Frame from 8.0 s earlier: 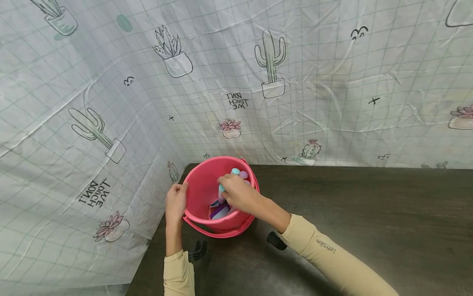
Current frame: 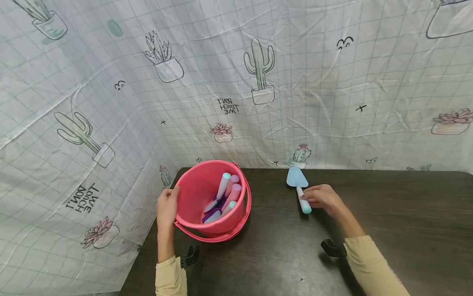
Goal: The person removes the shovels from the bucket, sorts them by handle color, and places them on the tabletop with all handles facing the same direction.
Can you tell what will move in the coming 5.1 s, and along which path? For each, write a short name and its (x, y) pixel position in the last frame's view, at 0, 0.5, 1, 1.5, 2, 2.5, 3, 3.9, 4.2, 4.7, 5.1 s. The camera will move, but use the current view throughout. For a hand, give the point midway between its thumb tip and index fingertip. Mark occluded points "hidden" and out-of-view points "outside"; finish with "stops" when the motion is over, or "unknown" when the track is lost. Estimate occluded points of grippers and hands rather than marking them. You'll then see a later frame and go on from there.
right hand: (309, 195) (305, 196) (305, 197) (306, 194) (303, 186) (297, 181) (291, 177) (278, 178) (273, 178) (271, 178) (260, 178)

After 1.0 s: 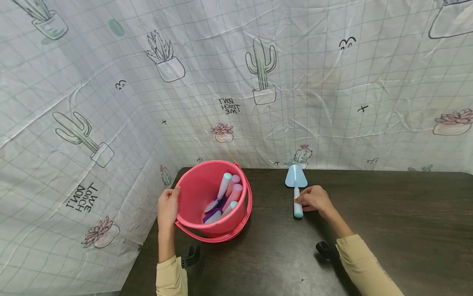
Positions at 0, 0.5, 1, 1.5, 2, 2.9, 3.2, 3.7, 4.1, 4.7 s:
right hand: (306, 197) (307, 194) (304, 186) (298, 181) (292, 178) (279, 178) (274, 178) (272, 178) (262, 178) (238, 183)

